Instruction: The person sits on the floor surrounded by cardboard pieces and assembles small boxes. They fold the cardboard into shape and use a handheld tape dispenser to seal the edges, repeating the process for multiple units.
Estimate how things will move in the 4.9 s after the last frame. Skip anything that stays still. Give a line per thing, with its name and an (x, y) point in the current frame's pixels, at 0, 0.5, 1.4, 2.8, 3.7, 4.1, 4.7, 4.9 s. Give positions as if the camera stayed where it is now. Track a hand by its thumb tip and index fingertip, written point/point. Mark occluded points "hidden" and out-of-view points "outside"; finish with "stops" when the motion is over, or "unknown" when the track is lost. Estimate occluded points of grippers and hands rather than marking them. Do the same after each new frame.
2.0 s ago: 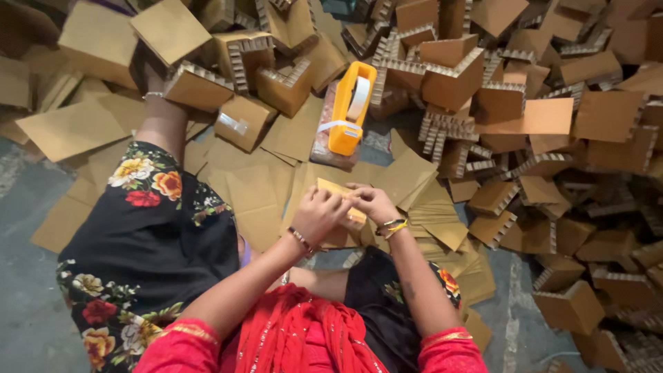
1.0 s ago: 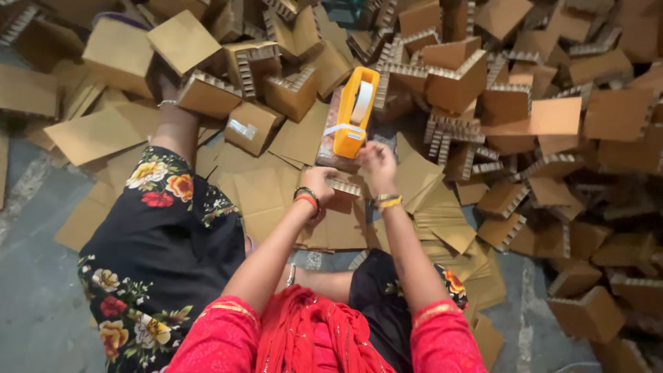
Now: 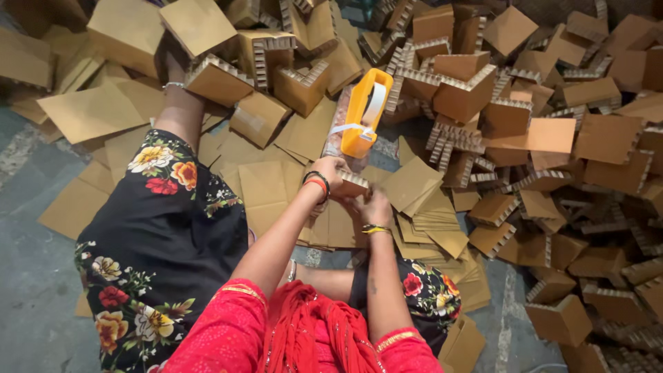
honeycomb cardboard corner piece: (451, 143) (451, 143) (451, 143) (343, 221) (335, 231) (335, 225) (323, 207) (323, 206)
left hand: (340, 178)/(348, 171) (335, 194)/(346, 184) (247, 140)/(229, 119) (311, 203)/(319, 170) (345, 184)/(343, 182) (339, 220)/(337, 202) (303, 199)/(308, 185) (305, 200)/(309, 185)
right hand: (348, 200)/(369, 198) (351, 172)/(348, 176) (439, 167)/(445, 164) (348, 209)/(350, 201) (328, 224)/(343, 194) (335, 217)/(337, 192) (378, 189)/(411, 163) (370, 191)/(398, 164)

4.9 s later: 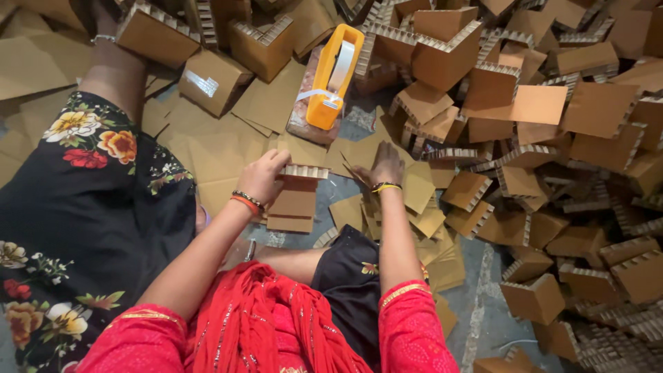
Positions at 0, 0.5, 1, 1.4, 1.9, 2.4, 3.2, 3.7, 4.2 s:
honeycomb cardboard corner piece: (299, 189) (298, 189) (290, 189) (288, 192) (292, 194) (295, 189) (318, 166) (321, 160) (323, 161)
creased tan cardboard sheet: (368, 159) (356, 158) (308, 187) (267, 213) (270, 217) hidden hidden hidden hidden
left hand: (280, 180)/(284, 164) (279, 180)/(283, 163) (278, 180)/(282, 165) (282, 177)/(284, 166) (289, 182)/(291, 172) (299, 185)/(302, 167) (296, 149)/(297, 152) (300, 139)/(301, 142) (304, 145)/(305, 148)
right hand: (354, 169)/(385, 141) (347, 177)/(372, 139) (325, 226)/(333, 155) (290, 207)/(299, 155) (278, 199)/(292, 175) (289, 186)/(297, 177) (355, 124)/(350, 119) (318, 170)/(314, 180) (333, 129)/(328, 124)

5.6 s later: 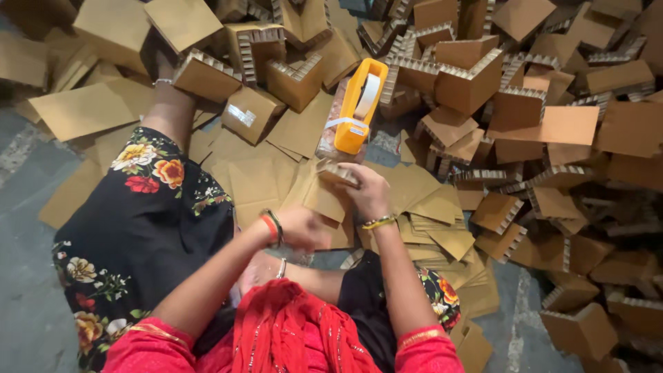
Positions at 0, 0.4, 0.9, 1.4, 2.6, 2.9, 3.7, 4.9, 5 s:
honeycomb cardboard corner piece: (331, 186) (336, 180) (341, 181) (343, 179) (345, 205) (316, 186) (348, 179) (347, 186) (342, 204)
left hand: (309, 246)/(317, 232) (336, 154)/(339, 151) (334, 157)/(338, 160) (336, 152)/(340, 156) (348, 204)/(346, 204) (359, 182)/(360, 166) (335, 172)/(343, 153) (327, 185)/(333, 173) (329, 203)/(331, 191)
right hand: (337, 184)/(343, 165) (340, 173)/(352, 147) (370, 118)/(365, 126) (344, 184)/(341, 197) (355, 189)/(358, 178) (347, 200)/(350, 180) (361, 118)/(364, 130) (348, 166)/(346, 166) (346, 183)/(345, 185)

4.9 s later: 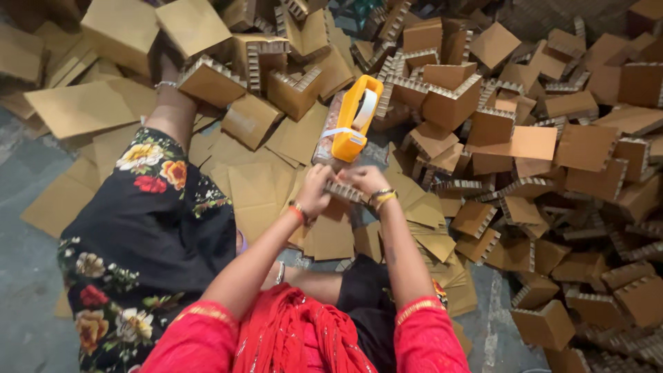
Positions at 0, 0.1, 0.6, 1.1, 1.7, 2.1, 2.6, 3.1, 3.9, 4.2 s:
honeycomb cardboard corner piece: (343, 195) (338, 212) (323, 196) hidden hidden hidden hidden hidden hidden hidden
honeycomb cardboard corner piece: (404, 95) (404, 95) (404, 95) (404, 95) (371, 220) (332, 241) (329, 238) (329, 246) (336, 233) (317, 215)
creased tan cardboard sheet: hidden hidden hidden hidden (329, 208) (329, 208) (329, 208) (324, 207) (338, 220) hidden
left hand: (325, 193)/(333, 182) (328, 210)/(331, 199) (304, 199)/(307, 190) (255, 206)/(253, 201) (303, 205)/(302, 200) (317, 219)/(319, 183) (319, 218)/(323, 184) (325, 208)/(321, 189) (338, 237)/(337, 220) (306, 214)/(312, 196)
right hand: (343, 176)/(341, 176) (342, 193)/(339, 194) (351, 194)/(351, 190) (418, 127)/(427, 121) (389, 209)/(398, 198) (343, 234)/(338, 221) (340, 231)/(336, 217) (341, 238)/(337, 222) (343, 232)/(339, 205) (377, 197)/(403, 181)

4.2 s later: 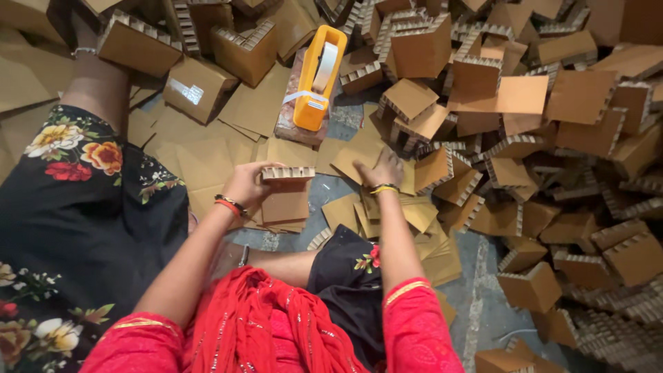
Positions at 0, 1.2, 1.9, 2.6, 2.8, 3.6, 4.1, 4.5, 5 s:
honeycomb cardboard corner piece: (286, 190) (287, 192) (303, 168) (298, 157) (300, 158) (286, 181) (292, 170) (289, 171) (301, 151)
creased tan cardboard sheet: (357, 157) (301, 195) hidden hidden hidden hidden hidden hidden hidden
left hand: (277, 187)/(283, 167) (278, 196)/(292, 172) (293, 171)/(310, 153) (297, 146)/(305, 141) (302, 140)/(305, 139) (269, 180)/(265, 171) (291, 199)/(277, 198) (292, 136)/(297, 136) (310, 130)/(309, 128)
right hand: (359, 161)/(387, 142) (303, 185)/(309, 174) (334, 92)/(334, 100) (311, 169)/(326, 177) (320, 138)/(322, 132) (328, 165)/(320, 157) (310, 162)/(312, 146) (311, 159)/(326, 136) (330, 156)/(338, 145)

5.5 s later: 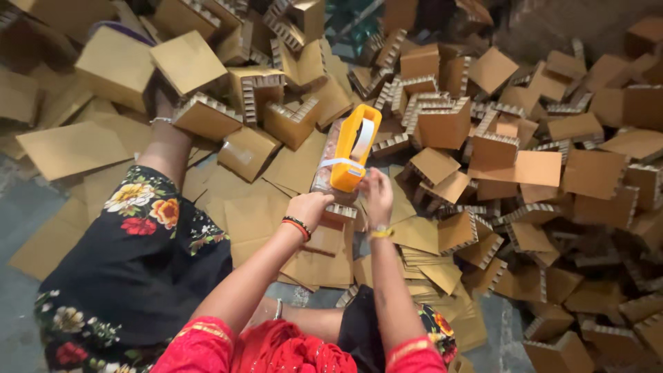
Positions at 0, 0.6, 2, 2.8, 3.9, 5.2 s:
honeycomb cardboard corner piece: (337, 217) (340, 215) (331, 223) (344, 204) (346, 223) hidden
honeycomb cardboard corner piece: (457, 232) (457, 232) (457, 232) (457, 232) (457, 232) (328, 268)
left hand: (323, 204)/(327, 204) (328, 205)/(330, 202) (322, 223)/(330, 196) (336, 200)/(341, 189) (340, 226)/(342, 223) (301, 263)/(302, 254)
right hand: (374, 178)/(370, 174) (336, 217)/(343, 234) (341, 233)/(346, 217) (353, 214)/(349, 221) (353, 214)/(347, 210) (327, 269)/(322, 239)

